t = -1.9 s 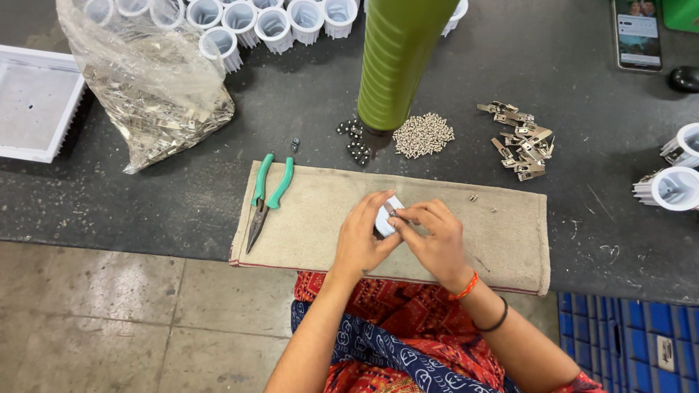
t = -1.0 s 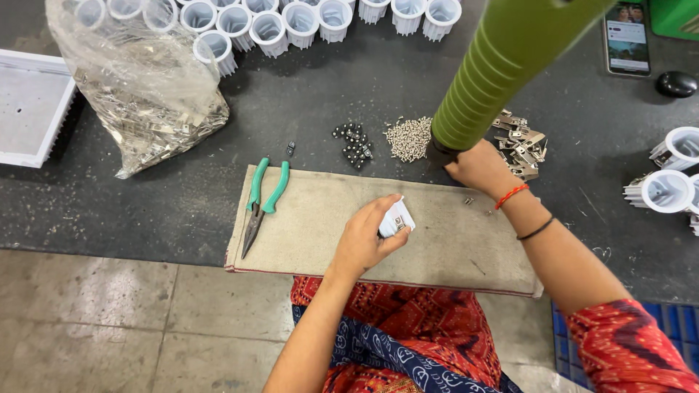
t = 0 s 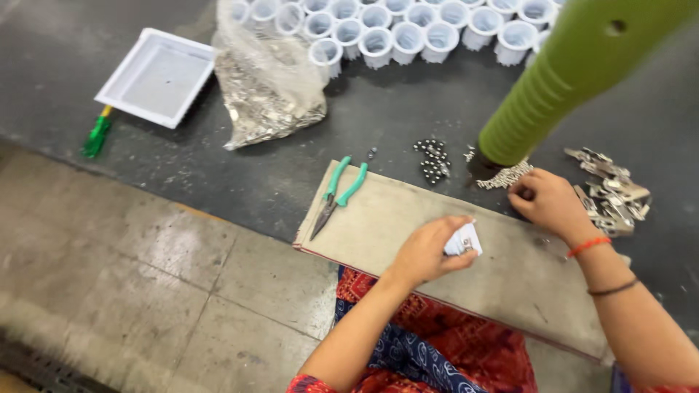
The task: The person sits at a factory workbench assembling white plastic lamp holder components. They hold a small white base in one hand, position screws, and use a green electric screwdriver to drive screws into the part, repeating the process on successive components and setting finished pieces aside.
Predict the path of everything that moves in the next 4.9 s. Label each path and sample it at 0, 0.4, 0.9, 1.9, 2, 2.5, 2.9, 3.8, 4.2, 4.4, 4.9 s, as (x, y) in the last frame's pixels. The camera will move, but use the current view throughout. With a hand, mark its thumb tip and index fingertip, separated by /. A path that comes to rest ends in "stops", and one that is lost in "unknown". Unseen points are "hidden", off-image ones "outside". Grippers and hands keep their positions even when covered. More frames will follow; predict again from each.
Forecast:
right hand: (511, 197)/(512, 192) (511, 200)/(507, 194) (507, 198)/(505, 188) (442, 209)/(435, 204) (430, 216)/(422, 211) (430, 216)/(428, 212) (485, 232)/(484, 225) (469, 250)/(467, 245) stops

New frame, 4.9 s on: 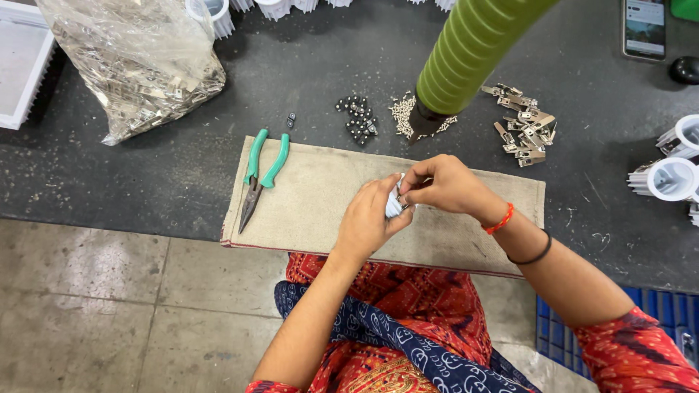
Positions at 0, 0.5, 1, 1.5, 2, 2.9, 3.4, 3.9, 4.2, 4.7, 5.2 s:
green electric screwdriver: (472, 50) (472, 50) (525, 80) (558, 135) (554, 141) (422, 53) stops
right hand: (410, 199)/(405, 194) (511, 103)/(503, 58) (433, 141)/(455, 94) (450, 169)/(463, 153) (458, 167)/(473, 153) (434, 182)/(439, 171) (413, 207)/(409, 200) (409, 204)/(409, 197) (411, 201)/(407, 194) (408, 195)/(411, 190) (411, 188)/(409, 184)

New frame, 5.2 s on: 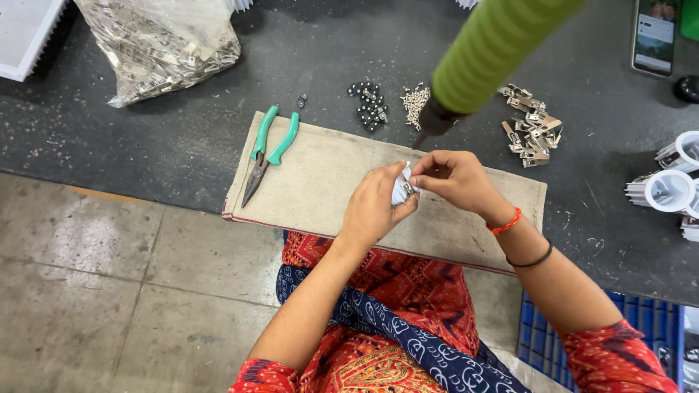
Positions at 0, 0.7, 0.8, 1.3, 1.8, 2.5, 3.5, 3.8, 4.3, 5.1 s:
green electric screwdriver: (491, 52) (491, 52) (491, 52) (491, 52) (491, 52) (491, 52) (562, 94) (555, 94) (552, 99) (555, 135)
right hand: (415, 179)/(414, 176) (416, 195)/(413, 190) (416, 194)/(414, 188) (412, 184)/(415, 180) (411, 184)/(412, 180) (523, 60)/(511, 50) (446, 141)/(464, 124) (440, 144)/(457, 129) (435, 149)/(453, 133) (443, 159)/(462, 141)

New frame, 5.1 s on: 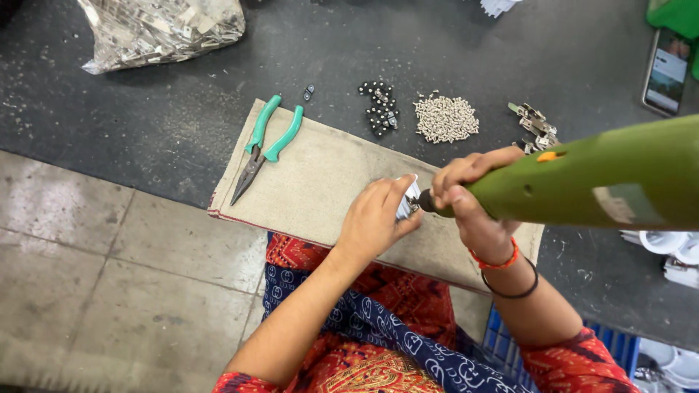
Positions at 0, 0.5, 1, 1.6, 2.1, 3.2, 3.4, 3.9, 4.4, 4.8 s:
white plastic lamp holder: (407, 200) (408, 199) (401, 201) (392, 201) (388, 199) (387, 204) (387, 205) (383, 209) (389, 201) (389, 202)
green electric screwdriver: (573, 180) (571, 152) (610, 85) (585, 70) stops
flat metal contact strip: (414, 205) (413, 204) (404, 200) (399, 202) (393, 200) hidden hidden hidden hidden hidden
flat metal contact strip: hidden hidden hidden hidden hidden hidden hidden (508, 154) (425, 207) (422, 215)
left hand: (420, 215)/(411, 176) (420, 216)/(409, 176) (413, 219)/(394, 172) (405, 218)/(385, 200) (400, 217)/(380, 201) (403, 218)/(384, 174) (405, 218)/(382, 174) (396, 224)/(380, 179) (405, 215)/(385, 169) (403, 215)/(383, 174)
right hand: (453, 187)/(477, 172) (445, 180)/(469, 160) (471, 176)/(488, 144) (404, 218)/(412, 205) (402, 218)/(409, 207) (530, 190)/(524, 179) (581, 179)/(575, 173) (506, 161)/(515, 152) (428, 216)/(430, 207) (430, 227)/(435, 217)

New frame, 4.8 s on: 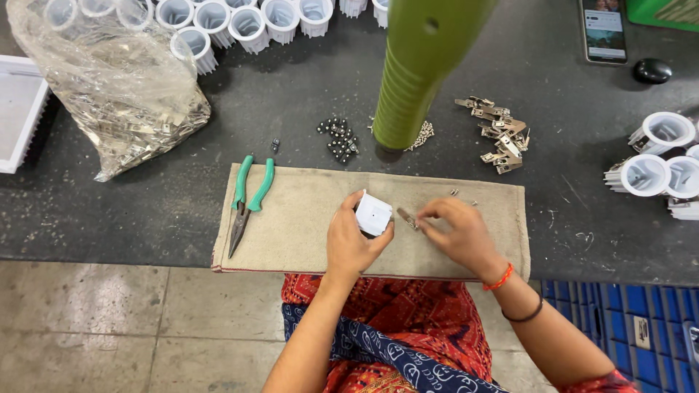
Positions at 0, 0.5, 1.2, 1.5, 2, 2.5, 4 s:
flat metal contact strip: (407, 218) (395, 211) (376, 208) stops
left hand: (391, 223)/(359, 191) (393, 223)/(366, 187) (392, 229)/(363, 188) (390, 223)/(373, 188) stops
right hand: (418, 227)/(420, 217) (399, 220)/(402, 204) (381, 219)/(383, 206) (381, 217)/(384, 208) (414, 142)/(414, 137) (412, 144)/(410, 124) (389, 217)/(386, 210)

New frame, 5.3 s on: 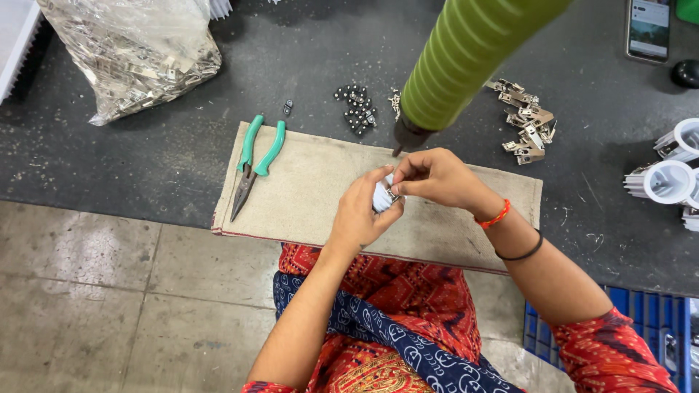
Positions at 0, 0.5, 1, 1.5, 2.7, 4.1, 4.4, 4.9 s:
right hand: (399, 189)/(396, 185) (398, 200)/(393, 192) (397, 195)/(394, 186) (399, 203)/(392, 195) (394, 211)/(392, 200) (392, 185)/(391, 177) (404, 193)/(398, 182) (414, 197)/(403, 188)

